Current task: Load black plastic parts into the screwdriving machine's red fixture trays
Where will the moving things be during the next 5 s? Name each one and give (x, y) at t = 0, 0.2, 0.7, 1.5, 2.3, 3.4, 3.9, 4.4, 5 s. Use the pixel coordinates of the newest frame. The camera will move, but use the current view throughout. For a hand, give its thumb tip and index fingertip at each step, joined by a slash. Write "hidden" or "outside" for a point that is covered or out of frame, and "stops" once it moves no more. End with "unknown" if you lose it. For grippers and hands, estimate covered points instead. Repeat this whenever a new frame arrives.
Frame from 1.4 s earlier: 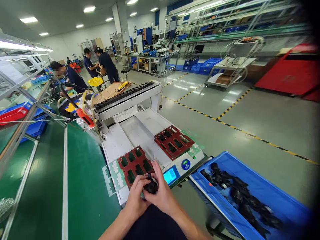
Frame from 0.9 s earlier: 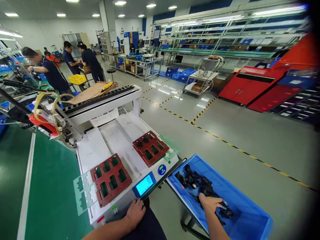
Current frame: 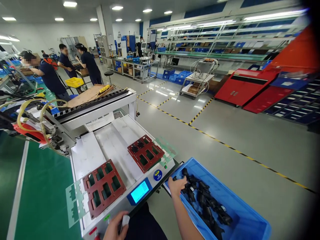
black plastic pump part: (141, 145) (141, 145) (133, 158) (117, 183) (117, 185) hidden hidden hidden hidden
black plastic pump part: (135, 149) (135, 149) (135, 149) (135, 149) (135, 149) (135, 149) (135, 149) (133, 149) (112, 192)
small white label roll: (126, 221) (112, 220) (105, 210) (101, 202) (98, 206) (105, 201) (103, 205) (101, 212) (110, 223)
left hand: (128, 223)/(128, 213) (116, 221)/(117, 213) (116, 202)/(115, 203) (116, 202)/(106, 181) (115, 207)/(105, 186) (117, 199)/(114, 188) (114, 200)/(112, 193) (112, 204)/(111, 197) (110, 204)/(116, 190)
right hand: (168, 170)/(180, 168) (158, 156)/(169, 149) (135, 141)/(146, 127) (123, 185)/(130, 162) (113, 200)/(119, 171) unknown

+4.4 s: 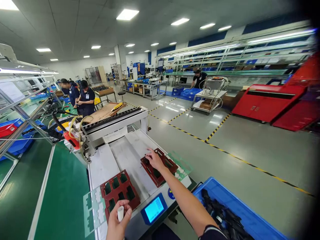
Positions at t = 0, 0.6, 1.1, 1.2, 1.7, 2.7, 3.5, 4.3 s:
black plastic pump part: (147, 161) (130, 195) (127, 200) (128, 201) (127, 202) (129, 210) (129, 227) (148, 195)
small white label roll: (121, 213) (131, 220) (117, 210) (118, 211) (118, 212) (116, 220) (115, 233) (85, 211)
left hand: (131, 206)/(129, 202) (131, 201)/(134, 193) (130, 210)/(122, 192) (131, 211)/(123, 194) (131, 212)/(124, 195) (130, 219)/(124, 203) (128, 233)/(109, 214) (92, 203)/(88, 203)
right hand: (147, 156)/(147, 149) (132, 175)/(137, 166) (133, 201)/(138, 212) (131, 204)/(137, 215) (130, 204)/(135, 215) (130, 217)/(134, 220) (129, 225)/(138, 231) (152, 192)/(148, 208)

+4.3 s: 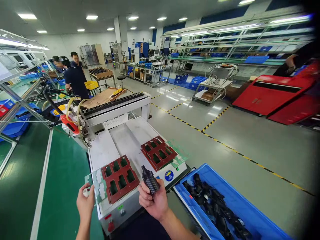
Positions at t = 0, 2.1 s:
pale green fixture cover plate: (177, 153) (156, 152)
right hand: (155, 179)/(150, 193) (165, 142)/(167, 144)

